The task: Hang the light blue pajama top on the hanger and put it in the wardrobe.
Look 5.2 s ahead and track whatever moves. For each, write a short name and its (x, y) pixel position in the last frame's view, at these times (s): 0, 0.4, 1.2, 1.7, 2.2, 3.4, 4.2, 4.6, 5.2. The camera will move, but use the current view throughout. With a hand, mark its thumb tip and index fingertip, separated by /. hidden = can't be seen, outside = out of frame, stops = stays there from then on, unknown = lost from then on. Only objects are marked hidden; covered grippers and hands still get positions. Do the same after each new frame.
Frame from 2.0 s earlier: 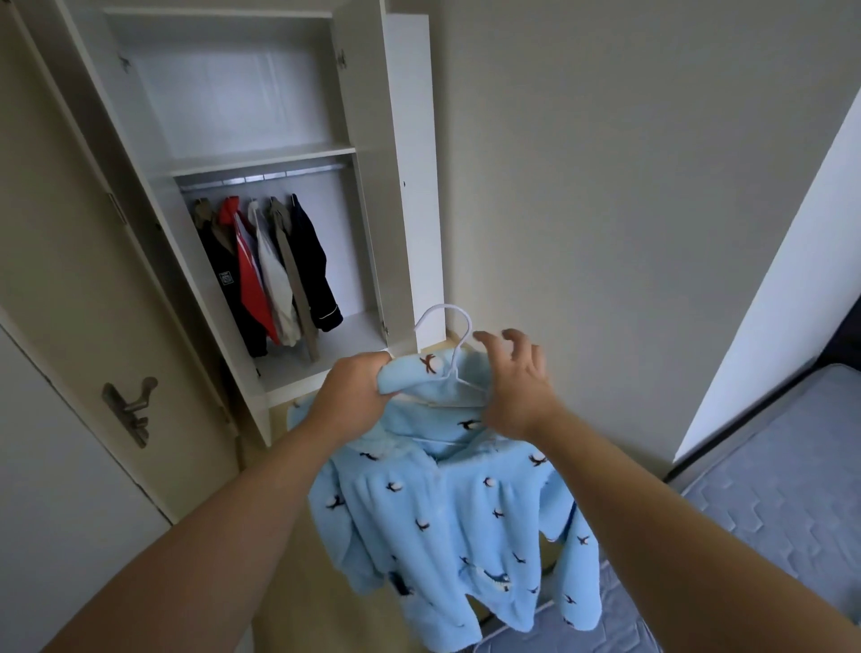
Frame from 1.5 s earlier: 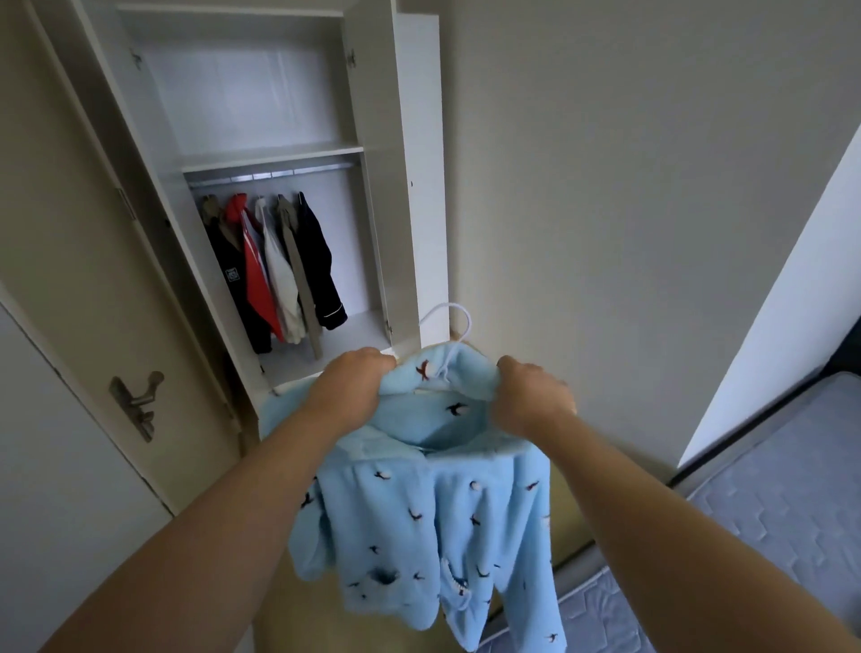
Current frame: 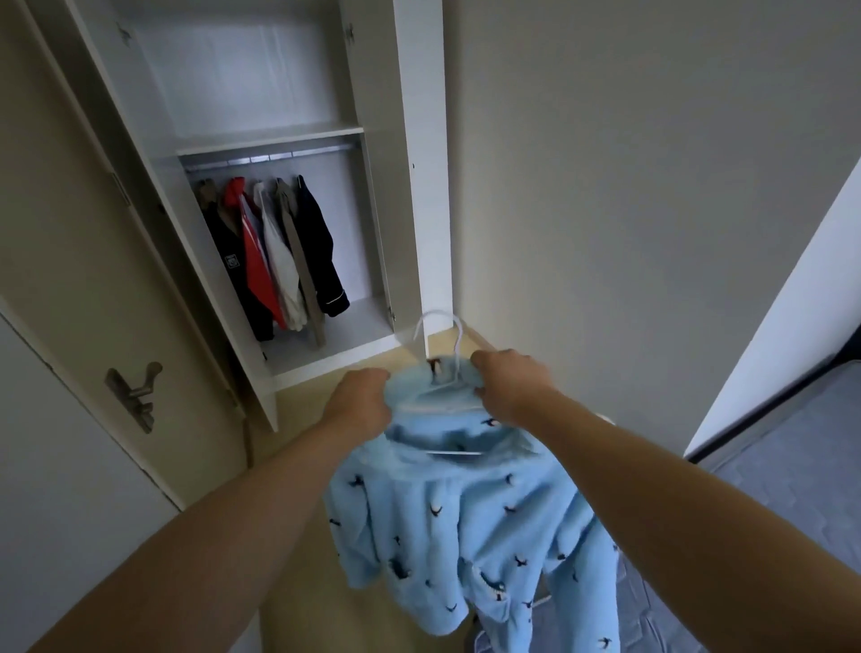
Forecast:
light blue pajama top: (464, 505) (460, 479) (387, 385) (367, 326) (360, 281) (338, 229) (329, 238) (330, 242) (337, 237)
white clothes hanger: (455, 377) (447, 351) (359, 272) (344, 229) (336, 194) (317, 158) hidden hidden hidden
left hand: (379, 399)/(387, 385) (371, 369)/(374, 353) (348, 286)/(340, 281) (330, 241)/(331, 235) (337, 188)/(335, 197) (326, 161)/(324, 158) (320, 171)/(314, 169) (317, 174)/(306, 169) (332, 174)/(325, 177)
right hand: (478, 383)/(479, 366) (479, 372)/(473, 352) (366, 283)/(372, 272) (350, 237)/(356, 233) (346, 212)/(346, 209) (327, 189)/(329, 184) (315, 186)/(317, 187) (316, 197)/(317, 199) (343, 188)/(341, 197)

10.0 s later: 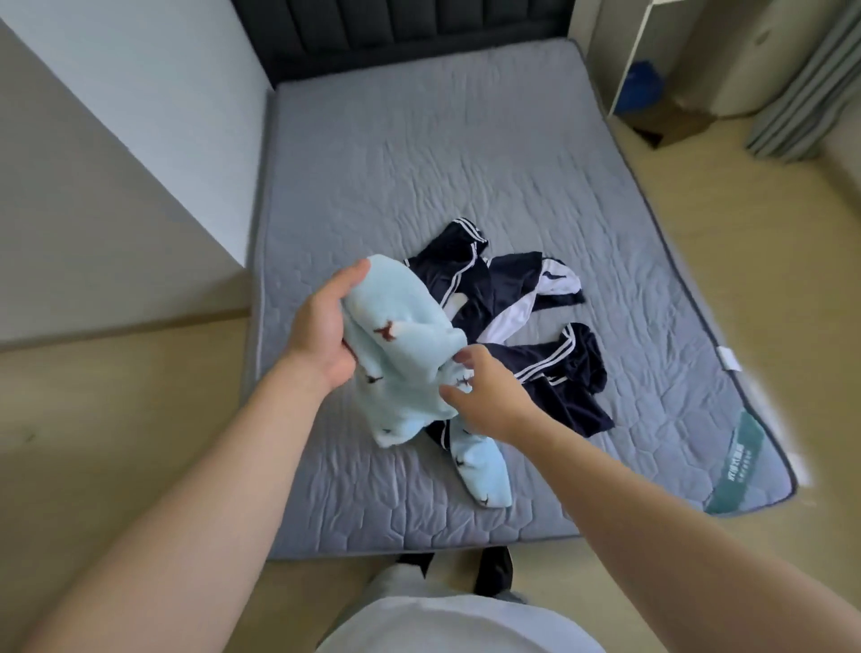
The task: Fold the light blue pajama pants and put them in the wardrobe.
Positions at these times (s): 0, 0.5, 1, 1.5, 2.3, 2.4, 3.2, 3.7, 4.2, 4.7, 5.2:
light blue pajama pants: (410, 364) (342, 365) (341, 397) (334, 389) (327, 400) (319, 373) (279, 206) (361, 201) (372, 172) (331, 178) (343, 154)
left hand: (373, 271)/(390, 278) (134, 181)/(236, 259) (219, 285)/(276, 320) (229, 270)/(264, 263) (137, 257)/(129, 238) (55, 194)/(96, 160) outside outside outside outside outside
right hand: (444, 386)/(455, 358) (376, 422)/(365, 377) (319, 353)/(285, 330) (354, 356)/(326, 341) (251, 324)/(303, 289) (273, 323)/(309, 284) outside outside unknown

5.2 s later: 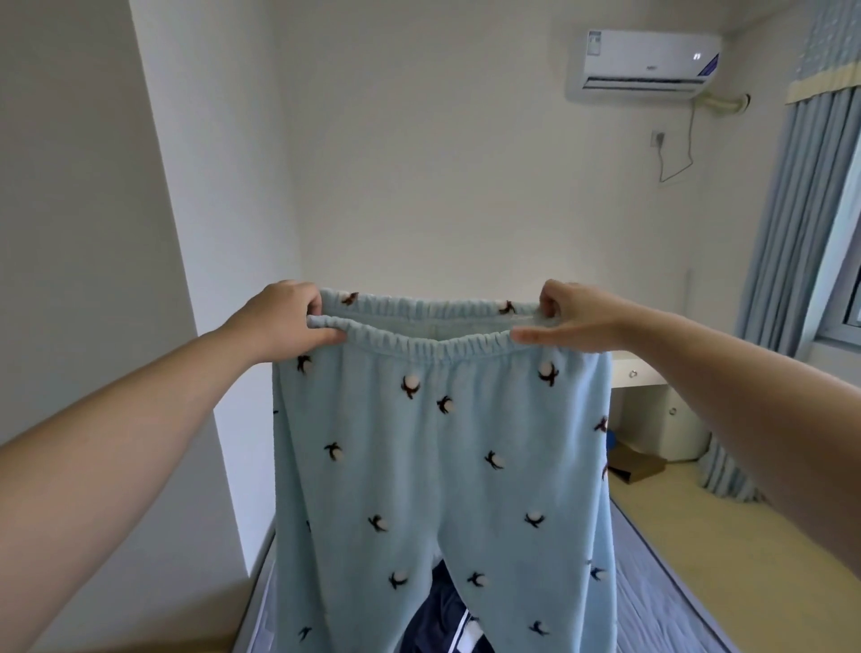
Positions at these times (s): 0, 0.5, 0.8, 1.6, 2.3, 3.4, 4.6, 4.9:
light blue pajama pants: (441, 478) (444, 468) (429, 468) (393, 491) (389, 491) (360, 487) (250, 483) (240, 391)
left hand: (346, 336)/(310, 319) (371, 302)/(339, 286) (395, 298)/(364, 282) (346, 334)/(354, 335) (352, 379)/(331, 383) (290, 303)/(297, 293) (228, 372)/(235, 364) (207, 321)/(217, 302)
right hand: (511, 330)/(548, 319) (539, 355)/(490, 338) (509, 399)/(450, 397) (409, 378)/(414, 389) (400, 319)/(425, 332) (406, 323)/(410, 318) (304, 368)/(295, 360) (295, 319)/(290, 313)

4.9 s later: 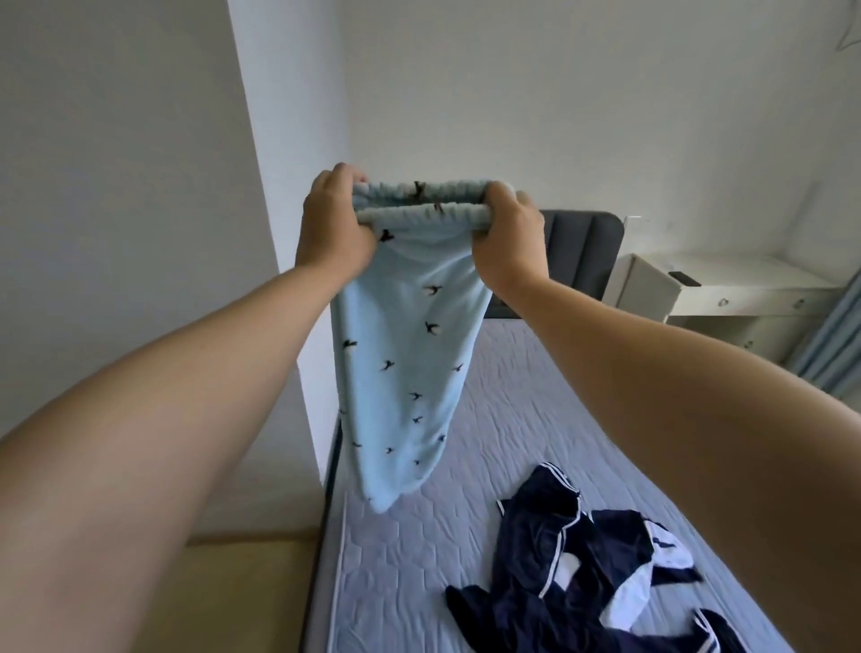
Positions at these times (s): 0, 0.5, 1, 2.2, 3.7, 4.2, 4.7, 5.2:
light blue pajama pants: (406, 343) (414, 443) (415, 580) outside outside outside (419, 644) (415, 641)
left hand: (350, 225)/(361, 191) (365, 446)/(371, 429) outside outside outside outside (400, 542)/(388, 534) outside
right hand: (498, 233)/(488, 221) (466, 437)/(465, 428) outside outside outside outside (442, 556)/(453, 554) outside

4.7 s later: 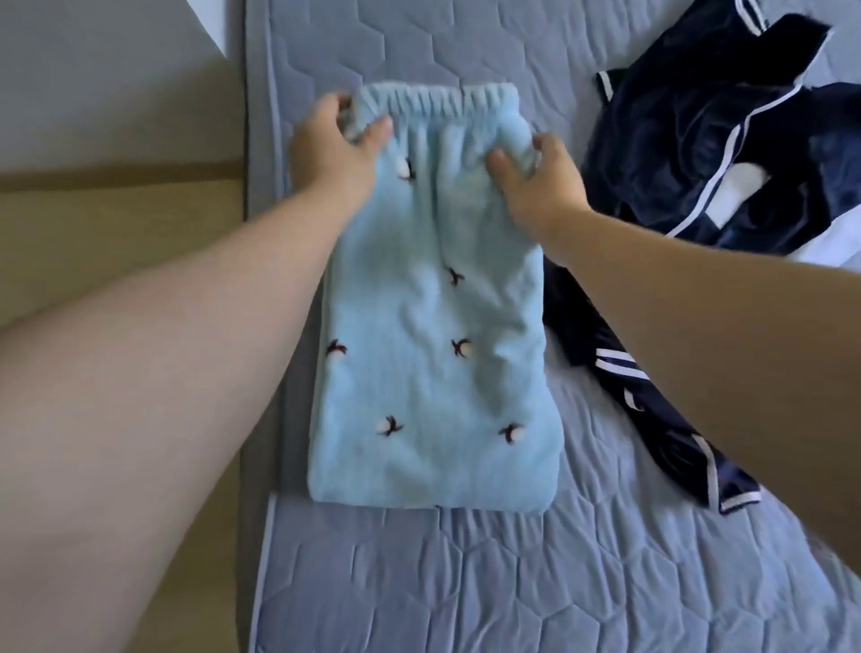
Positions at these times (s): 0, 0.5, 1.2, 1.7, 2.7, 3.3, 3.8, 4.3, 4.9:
light blue pajama pants: (437, 310) (429, 304) (431, 325) (434, 363) (451, 525) (451, 514) (439, 402) (433, 383) (436, 397)
left hand: (383, 117)/(355, 107) (358, 417)/(356, 434) (360, 430)/(350, 433) (354, 473)/(352, 465) (352, 612)/(398, 578) (330, 615)/(370, 575) (341, 423)/(344, 447) (330, 386)/(326, 415) (360, 416)/(375, 413)
right hand: (491, 147)/(514, 149) (498, 382)/(539, 376) (479, 444)/(492, 448) (496, 482)/(508, 476) (602, 595)/(541, 552) (577, 600)/(524, 564) (524, 407)/(525, 401) (516, 377)/(513, 377) (529, 411)/(508, 411)

